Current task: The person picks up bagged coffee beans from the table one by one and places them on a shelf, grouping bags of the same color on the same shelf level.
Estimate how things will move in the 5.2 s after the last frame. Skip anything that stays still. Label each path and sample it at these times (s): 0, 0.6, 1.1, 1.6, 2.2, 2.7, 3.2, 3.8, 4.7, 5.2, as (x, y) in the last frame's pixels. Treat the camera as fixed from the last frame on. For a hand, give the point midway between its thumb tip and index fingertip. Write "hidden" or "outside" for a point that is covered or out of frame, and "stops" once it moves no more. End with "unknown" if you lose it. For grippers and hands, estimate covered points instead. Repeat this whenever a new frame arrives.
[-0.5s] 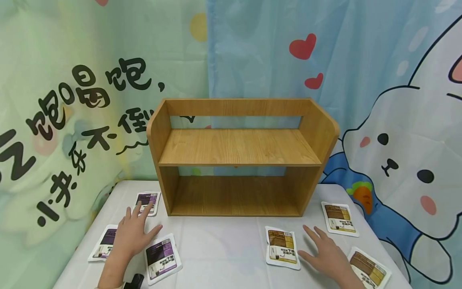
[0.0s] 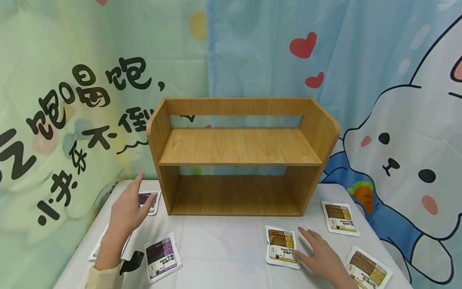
yellow and brown coffee bag: (282, 246) (282, 246) (282, 246) (281, 246) (280, 246) (275, 239) (262, 219) (242, 178) (203, 137) (196, 136)
left hand: (169, 181) (169, 144) (176, 124) (179, 121) stops
right hand: (305, 233) (299, 236) (295, 233) (291, 234) (288, 232) (281, 225) (270, 207) (252, 169) (216, 131) (208, 131)

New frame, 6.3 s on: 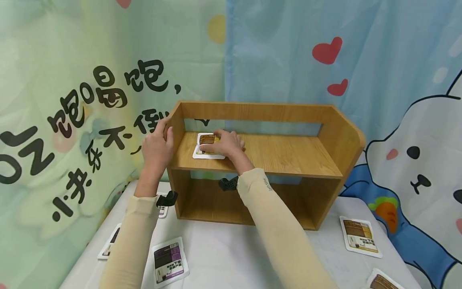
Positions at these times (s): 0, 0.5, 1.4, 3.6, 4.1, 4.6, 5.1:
right hand: (224, 139) (230, 137) (295, 138) unknown

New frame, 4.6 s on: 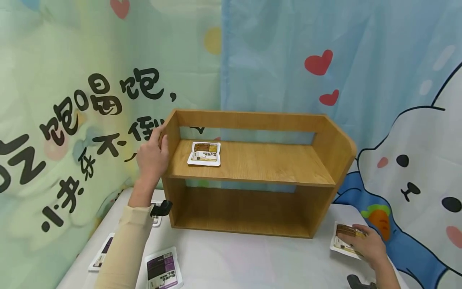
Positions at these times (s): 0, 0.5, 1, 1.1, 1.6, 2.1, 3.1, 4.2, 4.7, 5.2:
yellow and brown coffee bag: (349, 240) (353, 237) (346, 234) (338, 227) (295, 191) (269, 162) (250, 151) stops
right hand: (353, 223) (356, 217) (345, 211) (338, 205) (300, 175) (277, 151) (258, 145) (262, 145) (279, 141) (329, 179)

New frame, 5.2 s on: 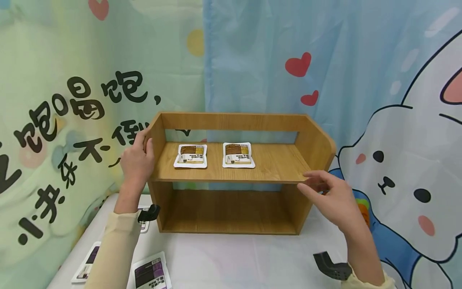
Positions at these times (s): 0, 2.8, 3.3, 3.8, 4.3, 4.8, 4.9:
yellow and brown coffee bag: hidden hidden (323, 235) (311, 198) (298, 163) (287, 148) (284, 149)

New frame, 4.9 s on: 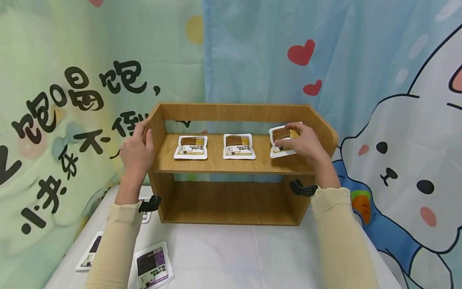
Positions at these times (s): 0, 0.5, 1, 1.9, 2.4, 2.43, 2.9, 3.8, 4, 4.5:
left hand: (170, 126) (170, 126) (170, 126) (171, 126) (171, 126) (171, 126) (170, 126) (169, 129) (161, 141) (157, 203)
right hand: (292, 134) (288, 138) (287, 140) (287, 140) (288, 139) (288, 139) (299, 119) (333, 124) stops

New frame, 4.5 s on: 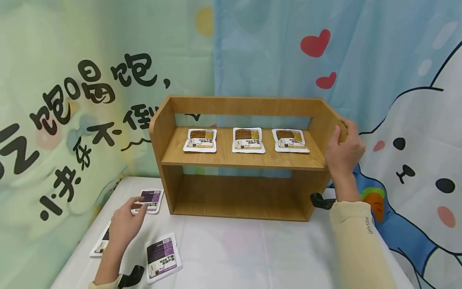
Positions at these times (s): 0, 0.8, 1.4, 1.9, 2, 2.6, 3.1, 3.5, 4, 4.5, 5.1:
purple coffee bag: (162, 258) (163, 258) (167, 251) (187, 231) (191, 223) (197, 200) (202, 190) stops
left hand: (166, 196) (179, 240) (190, 234) (210, 220) (214, 214) (220, 193) (222, 184) stops

